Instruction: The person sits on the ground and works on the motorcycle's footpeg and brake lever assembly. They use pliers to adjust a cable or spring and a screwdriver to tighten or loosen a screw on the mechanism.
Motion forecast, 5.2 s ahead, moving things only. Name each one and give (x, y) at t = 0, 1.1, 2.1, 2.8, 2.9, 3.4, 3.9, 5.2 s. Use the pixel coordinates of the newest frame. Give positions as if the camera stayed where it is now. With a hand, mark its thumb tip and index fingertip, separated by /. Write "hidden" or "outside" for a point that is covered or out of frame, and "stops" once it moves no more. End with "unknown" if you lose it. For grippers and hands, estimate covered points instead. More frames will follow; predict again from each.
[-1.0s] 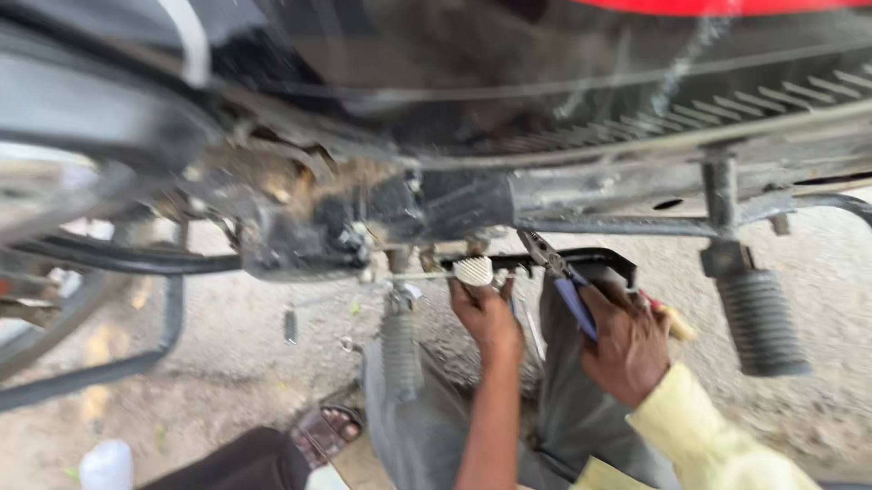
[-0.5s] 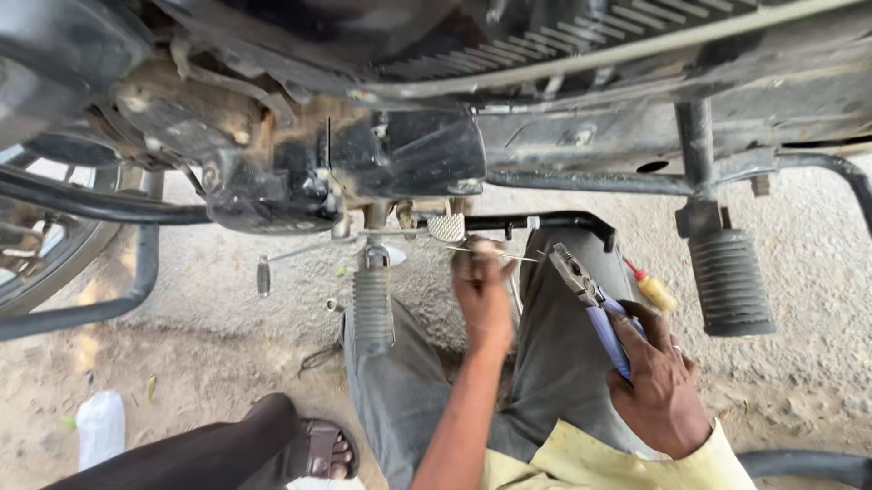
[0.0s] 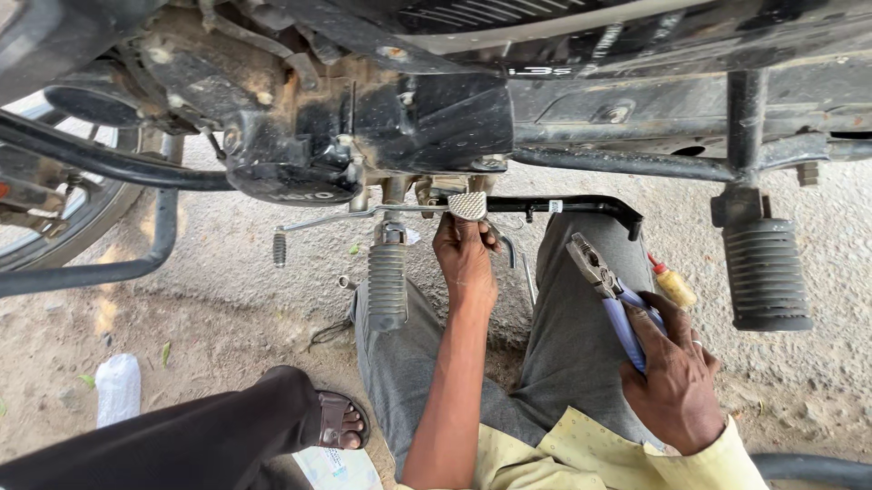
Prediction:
blue-handled pliers: (613, 294) (563, 266) (551, 291) (534, 284) (532, 283) (588, 279) (580, 296) (571, 337)
metal coil spring with hooks: (486, 229) (488, 224) (507, 245) (503, 240) (503, 239) (500, 236) (510, 258) (460, 223)
left hand: (468, 206)/(480, 214) (476, 215)/(483, 207) (474, 222)/(482, 215) (527, 188)/(516, 180) (490, 198)/(477, 187) (471, 224)/(471, 213) (494, 251)/(507, 247) (445, 214)/(448, 211)
right hand: (629, 372)/(635, 307) (577, 334)/(576, 270) (573, 341)/(565, 309) (552, 289)/(537, 274) (561, 299)/(549, 279) (590, 332)/(591, 305) (598, 354)/(601, 349) (585, 405)/(558, 362)

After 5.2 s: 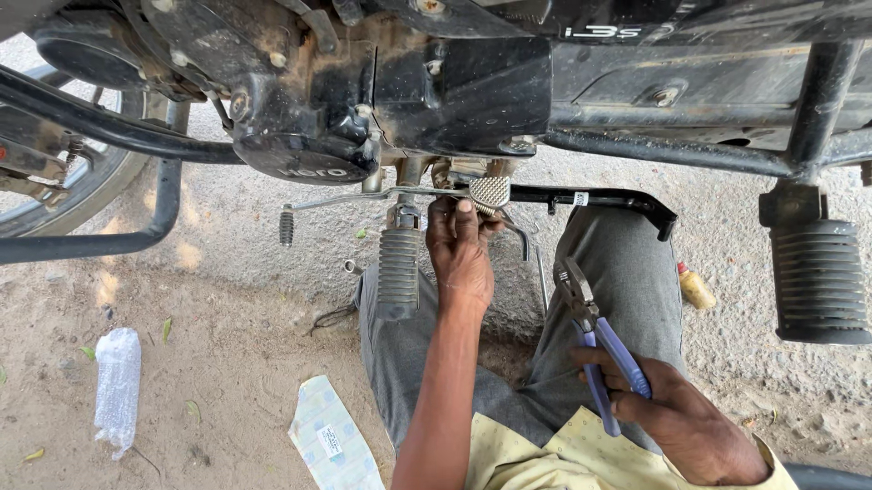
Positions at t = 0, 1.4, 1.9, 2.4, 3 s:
blue-handled pliers: (594, 338) (557, 280) (558, 273) (560, 271) (552, 285)
right hand: (607, 409)/(579, 362) (591, 353)/(527, 291) (582, 339)/(531, 285) (585, 335)/(537, 284) (585, 366)/(542, 323)

